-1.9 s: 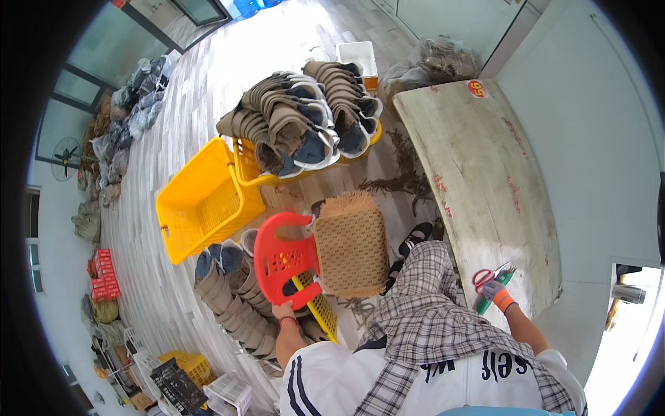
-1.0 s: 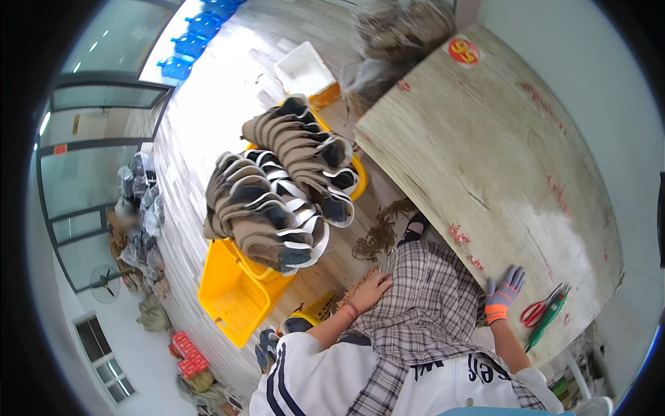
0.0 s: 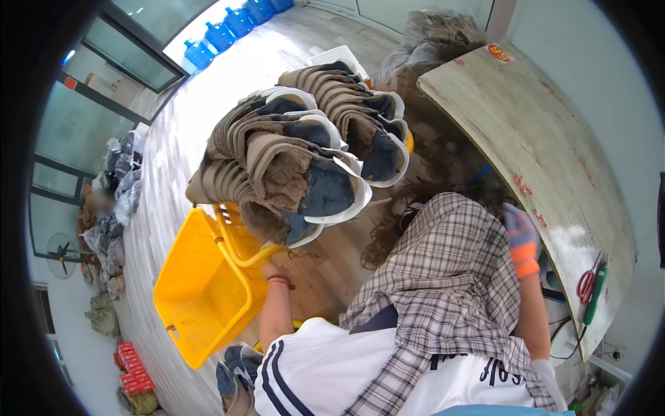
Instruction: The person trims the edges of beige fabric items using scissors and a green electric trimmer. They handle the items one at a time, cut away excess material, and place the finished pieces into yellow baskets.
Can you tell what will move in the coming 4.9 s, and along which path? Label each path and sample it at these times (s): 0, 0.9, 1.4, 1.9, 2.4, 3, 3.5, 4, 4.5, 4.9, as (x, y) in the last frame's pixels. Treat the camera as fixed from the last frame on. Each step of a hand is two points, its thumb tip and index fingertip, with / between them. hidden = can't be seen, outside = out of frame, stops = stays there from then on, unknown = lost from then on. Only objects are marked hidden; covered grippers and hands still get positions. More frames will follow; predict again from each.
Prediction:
yellow basket piled with white-edged boot uppers: (296, 172) (304, 168) (323, 149) (321, 155) stops
empty yellow basket: (206, 289) (206, 289) (206, 289) (208, 291) (217, 272) (219, 271) (297, 415) stops
yellow perforated basket of beige boot uppers: (244, 376) (244, 376) (244, 376) (244, 376) (244, 376) (244, 376) (289, 400) (326, 414) outside outside
left hand: (265, 254)/(269, 246) (248, 262)/(251, 262) (265, 240)/(267, 238) (245, 276)/(237, 280) (272, 249)/(258, 241) (277, 253)/(259, 246) (446, 217)/(457, 199) (529, 272)/(548, 272) (523, 249)/(543, 247) (537, 245)/(548, 241)
right hand: (509, 216)/(510, 207) (406, 146)/(415, 152) (434, 135)/(435, 141) (485, 192)/(484, 192) (490, 222)/(491, 221) (494, 223)/(495, 220) (518, 277)/(522, 267) (509, 347)/(509, 343) outside outside

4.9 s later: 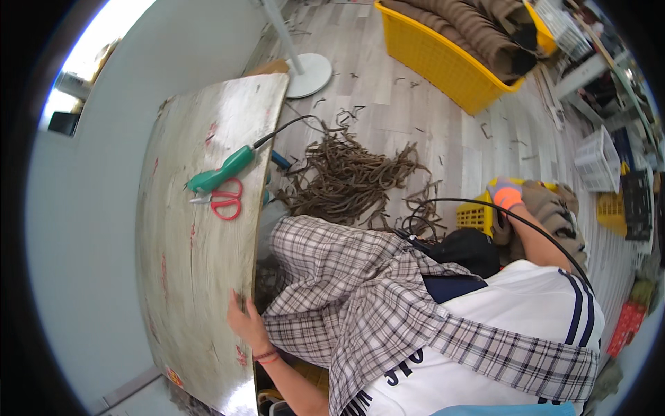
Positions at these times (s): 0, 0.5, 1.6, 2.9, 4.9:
yellow perforated basket of beige boot uppers: (514, 218) (523, 222) (520, 268) (499, 278) (390, 120)
long nested stack of beige boot uppers: hidden hidden (544, 260) (517, 272) (399, 102)
left hand: (249, 301)/(233, 290) (226, 284)/(217, 270) (205, 296)/(201, 272) (451, 213)/(451, 207) (303, 188)/(299, 181)
right hand: (489, 185)/(499, 184) (498, 201)/(507, 209) (475, 215)/(482, 215) (447, 332)/(439, 330) (433, 202)/(427, 210)

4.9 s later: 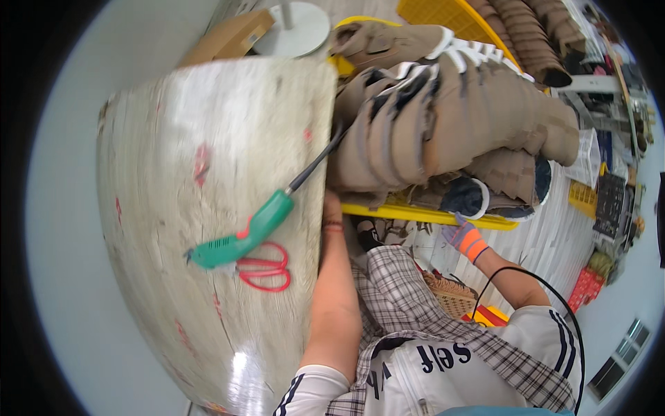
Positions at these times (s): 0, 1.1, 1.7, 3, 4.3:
yellow perforated basket of beige boot uppers: (436, 135) (452, 206) stops
long nested stack of beige boot uppers: (452, 120) (469, 115) (469, 115) (418, 89) (479, 134)
left hand: (319, 191)/(314, 184) (347, 377)/(347, 372) (398, 354)/(399, 352) (314, 327)/(314, 315) (420, 206)/(413, 172)
right hand: (457, 214)/(449, 217) (438, 234)/(441, 241) unknown

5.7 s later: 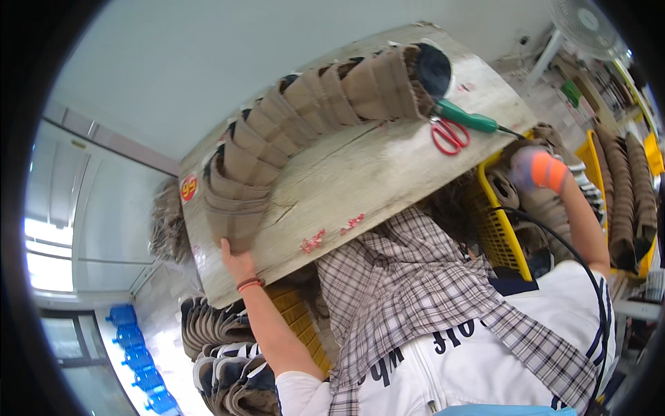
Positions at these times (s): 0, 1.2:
long nested stack of beige boot uppers: (296, 120) (306, 104)
left hand: (222, 240)/(224, 228) (235, 235)/(232, 229)
right hand: (512, 184)/(515, 179) (467, 98)/(472, 95)

